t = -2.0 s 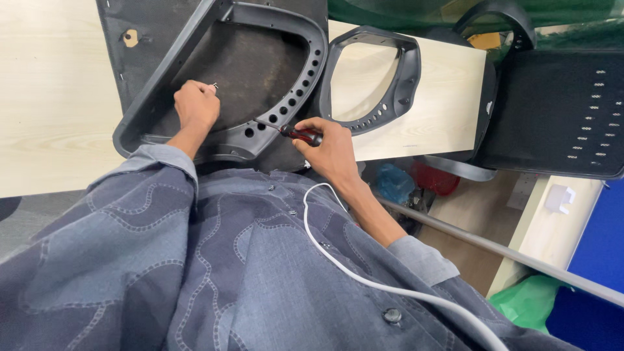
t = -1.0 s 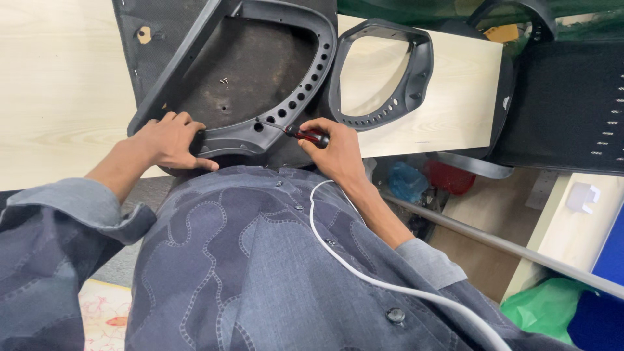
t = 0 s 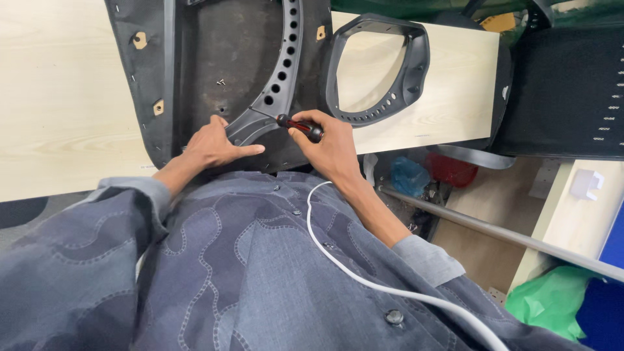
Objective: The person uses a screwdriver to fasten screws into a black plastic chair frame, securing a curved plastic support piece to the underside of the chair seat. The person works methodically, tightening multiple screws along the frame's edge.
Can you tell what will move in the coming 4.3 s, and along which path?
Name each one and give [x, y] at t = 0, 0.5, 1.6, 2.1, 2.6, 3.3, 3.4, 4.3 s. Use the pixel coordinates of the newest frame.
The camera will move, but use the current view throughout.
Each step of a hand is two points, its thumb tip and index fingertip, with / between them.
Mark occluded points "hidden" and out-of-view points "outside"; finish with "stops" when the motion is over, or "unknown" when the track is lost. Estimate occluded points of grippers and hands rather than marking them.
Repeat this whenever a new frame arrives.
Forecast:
red and black screwdriver: [293, 124] [285, 136] [246, 142] [243, 143] [257, 140] stops
left hand: [260, 153]/[220, 124] [250, 154]/[243, 121] [236, 139]/[235, 126] stops
right hand: [294, 131]/[297, 119] [281, 139]/[286, 128] [267, 163]/[248, 151] [262, 157]/[255, 156] [249, 148]/[262, 145] [257, 154]/[258, 146] [251, 149]/[268, 144] [248, 150]/[264, 140]

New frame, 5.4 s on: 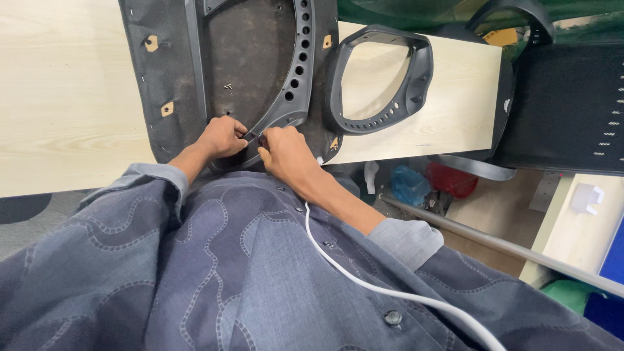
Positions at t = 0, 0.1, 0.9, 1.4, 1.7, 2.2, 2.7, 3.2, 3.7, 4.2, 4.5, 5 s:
red and black screwdriver: [261, 140] [253, 136] [264, 140] [272, 140] [256, 137] [247, 110] [270, 116] [272, 140] [269, 138] [253, 138] [269, 139] [256, 136]
left hand: [243, 143]/[244, 131] [244, 142]/[243, 130] [244, 143]/[244, 131] [244, 142]/[244, 130] [244, 142]/[243, 130] [250, 142]/[248, 114] [258, 133]/[257, 126] [241, 154]/[245, 133] [239, 150]/[242, 132] stops
right hand: [260, 150]/[266, 144] [269, 155]/[258, 139] [276, 155]/[271, 145] [259, 142]/[272, 136] [265, 157]/[257, 136] [256, 132]/[270, 117] [255, 120]/[274, 113] [266, 143]/[277, 138] [271, 143]/[277, 144] [271, 156]/[254, 140] [260, 140]/[277, 150] [272, 149]/[263, 138]

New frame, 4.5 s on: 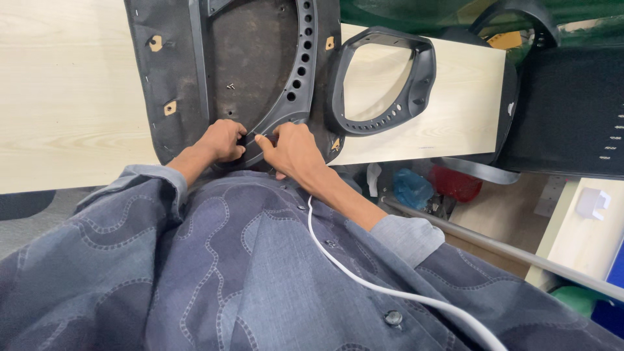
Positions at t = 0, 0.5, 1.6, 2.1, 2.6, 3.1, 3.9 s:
red and black screwdriver: [270, 138] [257, 136] [271, 139] [276, 136] [293, 130] [303, 133] [301, 134]
black plastic armrest frame with holes: [295, 97] [295, 95] [295, 97] [297, 96] [306, 90] stops
left hand: [240, 150]/[243, 131] [240, 148]/[243, 131] [267, 172]/[244, 137] [276, 160]/[250, 148] [289, 156]/[278, 145] [252, 109]/[231, 108] [231, 114]/[224, 120]
right hand: [261, 140]/[278, 150] [273, 149]/[264, 138] [260, 144]/[263, 129] [265, 134]/[275, 131] [282, 129]/[288, 122] [285, 129]/[297, 125] [298, 132]/[303, 130]

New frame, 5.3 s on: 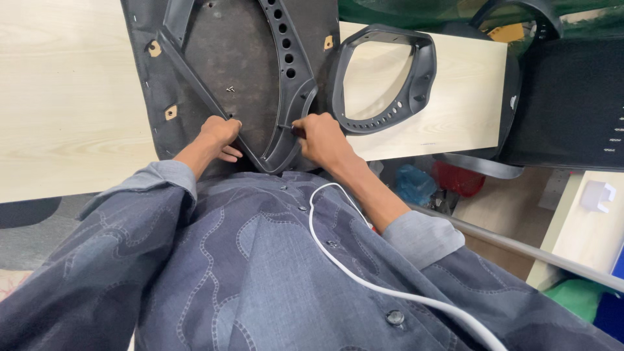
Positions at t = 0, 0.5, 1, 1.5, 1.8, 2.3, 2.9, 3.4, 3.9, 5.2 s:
right hand: [301, 138]/[292, 122] [298, 131]/[308, 136] [301, 136]/[297, 113] [295, 130]/[295, 118] [294, 133]/[295, 118] [301, 130]/[302, 119] [302, 126]/[310, 123] [299, 127]/[311, 119] [310, 133]/[303, 115] [301, 130]/[305, 117]

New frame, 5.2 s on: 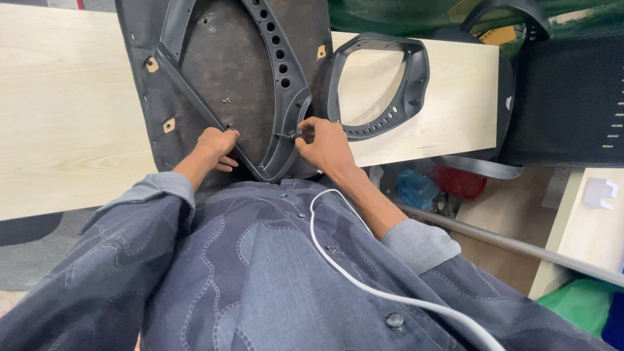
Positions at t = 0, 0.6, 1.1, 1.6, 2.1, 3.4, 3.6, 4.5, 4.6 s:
left hand: [233, 133]/[224, 142] [235, 134]/[224, 145] [272, 143]/[262, 131] [266, 134]/[261, 128] [263, 132]/[260, 126] [293, 160]/[259, 133] stops
right hand: [297, 138]/[301, 125] [300, 129]/[307, 129] [297, 130]/[312, 112] [301, 138]/[308, 111] [288, 131]/[294, 116] [291, 136]/[300, 123] [297, 132]/[304, 126] [296, 142]/[296, 123] [294, 143]/[294, 123]

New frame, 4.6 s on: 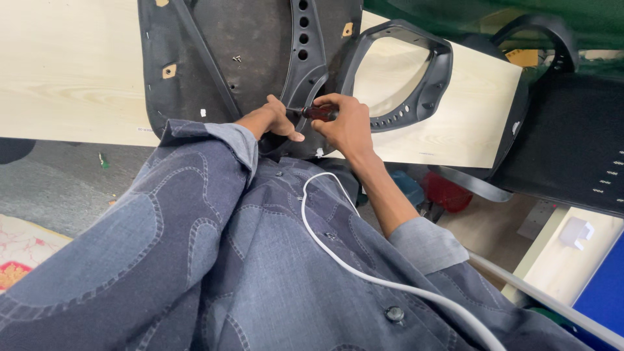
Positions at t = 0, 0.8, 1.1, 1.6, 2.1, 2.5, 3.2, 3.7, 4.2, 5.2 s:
red and black screwdriver: [318, 112] [321, 120] [316, 122] [320, 125] [324, 127] [328, 131] [334, 126] [336, 127] [336, 126] [325, 140]
black plastic armrest frame with holes: [307, 64] [307, 65] [311, 65] [311, 66] [314, 64] [319, 64] [317, 61] [320, 64] [320, 64] [327, 62]
small metal screw: hidden hidden hidden hidden [287, 106] [287, 106] [289, 107] [245, 62] [246, 59] [249, 52]
left hand: [302, 139]/[272, 104] [302, 139]/[269, 103] [304, 139]/[271, 101] [304, 140]/[272, 104] [302, 142]/[278, 104] [293, 128]/[280, 99] [282, 108]/[280, 103] [268, 80]/[262, 82] [244, 51]/[244, 50] [250, 127]/[245, 121]
right hand: [315, 122]/[318, 101] [311, 120]/[326, 108] [318, 123]/[326, 112] [315, 125]/[325, 123] [326, 138]/[329, 118] [327, 138]/[333, 122] [332, 133]/[338, 118] [333, 134]/[340, 119] [332, 133]/[340, 118] [321, 144]/[323, 130]

